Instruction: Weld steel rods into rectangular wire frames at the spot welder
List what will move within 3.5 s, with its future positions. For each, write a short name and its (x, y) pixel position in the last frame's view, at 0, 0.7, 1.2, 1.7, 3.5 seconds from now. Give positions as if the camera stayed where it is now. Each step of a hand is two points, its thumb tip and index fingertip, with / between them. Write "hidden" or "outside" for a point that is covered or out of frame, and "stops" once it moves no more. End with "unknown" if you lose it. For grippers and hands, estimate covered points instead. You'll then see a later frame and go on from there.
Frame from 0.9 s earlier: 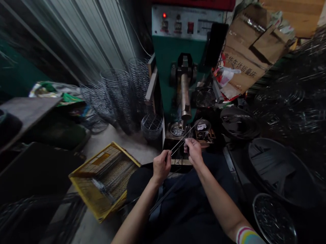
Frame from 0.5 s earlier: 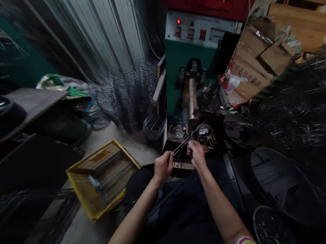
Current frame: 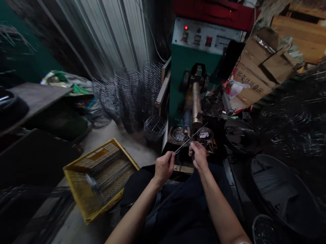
left hand: (174, 155)/(175, 156) (174, 152)/(175, 154) (175, 149)/(176, 152) (178, 145)/(178, 147) (118, 210)/(118, 206)
right hand: (191, 143)/(192, 146) (191, 141)/(191, 143) (192, 140)/(193, 145) (195, 137)/(195, 141) (177, 196)/(175, 193)

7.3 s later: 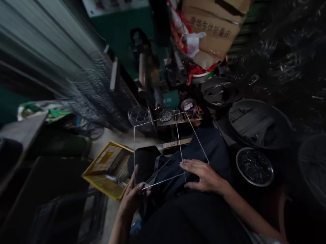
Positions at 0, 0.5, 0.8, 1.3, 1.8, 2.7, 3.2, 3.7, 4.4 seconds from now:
rectangular wire frame: (168, 149) (149, 158) (152, 156) (163, 152) (160, 146) (160, 142) (161, 141) (146, 101) (142, 93)
straight steel rod: (180, 149) (160, 147) (170, 147) (150, 154) (160, 145) (162, 142) (162, 139) (147, 100) (142, 92)
left hand: (144, 184)/(137, 167) (126, 197)/(126, 181) (127, 192)/(127, 176) (135, 187)/(135, 172) (134, 184)/(133, 168) (135, 182)/(133, 164) (139, 179)/(135, 163) (133, 127)/(128, 119) (129, 118)/(125, 112)
right hand: (187, 188)/(179, 165) (172, 187)/(159, 166) (178, 179)/(169, 160) (165, 185)/(154, 167) (173, 179)/(161, 162) (175, 175)/(162, 159) (173, 171)/(163, 157) (160, 118)/(158, 107) (157, 107)/(154, 100)

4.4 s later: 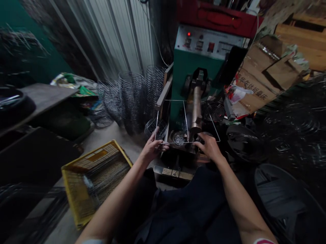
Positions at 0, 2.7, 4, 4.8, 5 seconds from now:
rectangular wire frame: (185, 122) hidden (186, 149) (185, 147) (184, 147)
right hand: (194, 142)/(194, 133) (283, 238)/(278, 240) (190, 151)/(189, 154) (190, 148)/(190, 151) (190, 147)/(190, 150)

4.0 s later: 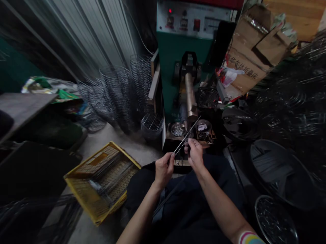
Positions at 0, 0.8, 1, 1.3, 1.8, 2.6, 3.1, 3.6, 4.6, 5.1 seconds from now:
rectangular wire frame: (185, 138) (183, 136) (183, 136) (182, 137) (188, 130) (186, 135) (71, 172) hidden hidden hidden
rectangular wire frame: hidden hidden hidden hidden hidden hidden (152, 210) (154, 205) (171, 173) (170, 179)
left hand: (174, 155)/(176, 156) (174, 153)/(176, 154) (174, 151)/(176, 153) (174, 151)/(176, 152) (176, 144)/(177, 147) (175, 144)/(175, 149) (61, 194)/(71, 191) (110, 195)/(112, 198) (166, 158)/(162, 162) unknown
right hand: (189, 138)/(189, 141) (188, 136)/(189, 139) (188, 135)/(189, 138) (188, 134)/(188, 137) (192, 132)/(193, 136) (193, 143)/(193, 147) (180, 184)/(180, 184) (180, 185)/(180, 185) (263, 172)/(268, 174) (264, 173)/(267, 173)

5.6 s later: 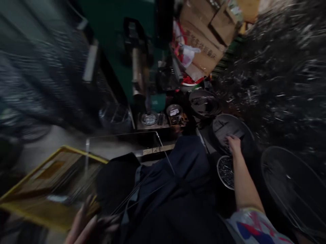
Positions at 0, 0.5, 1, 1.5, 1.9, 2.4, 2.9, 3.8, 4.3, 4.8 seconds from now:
rectangular wire frame: (130, 173) (132, 157) (142, 160) (145, 158) (146, 159) (150, 160) (152, 156) (153, 152) (146, 131) (136, 94)
straight steel rod: hidden (151, 153) (153, 151) (152, 157) (152, 158) (150, 159) (154, 155) (154, 152) (148, 131) (137, 94)
left hand: (100, 214)/(92, 196) (104, 206)/(93, 192) (111, 207)/(106, 190) (110, 209)/(103, 191) (114, 209)/(107, 189) (116, 211)/(109, 190) (118, 208)/(109, 186) (122, 202)/(112, 181) (118, 173)/(111, 157) (116, 122)/(110, 111)
right hand: (225, 135)/(226, 135) (162, 186)/(152, 169) (169, 191)/(156, 174) (163, 192)/(152, 176) (160, 192)/(150, 175) (161, 199)/(151, 181) (166, 197)/(154, 180) (164, 191)/(154, 176) (159, 164)/(154, 144) (150, 118)/(149, 104)

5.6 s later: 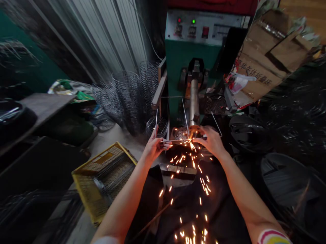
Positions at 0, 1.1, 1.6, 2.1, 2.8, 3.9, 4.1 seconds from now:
rectangular wire frame: (186, 119) hidden hidden (194, 152) (191, 152) (187, 143) (186, 143)
small steel pin: hidden hidden hidden (291, 219) (195, 157) (190, 143) (190, 142)
right hand: (197, 138)/(199, 128) (287, 233)/(285, 233) outside (279, 206)/(278, 199) (194, 160)/(194, 161) (189, 146)/(190, 149) (189, 145)/(190, 148)

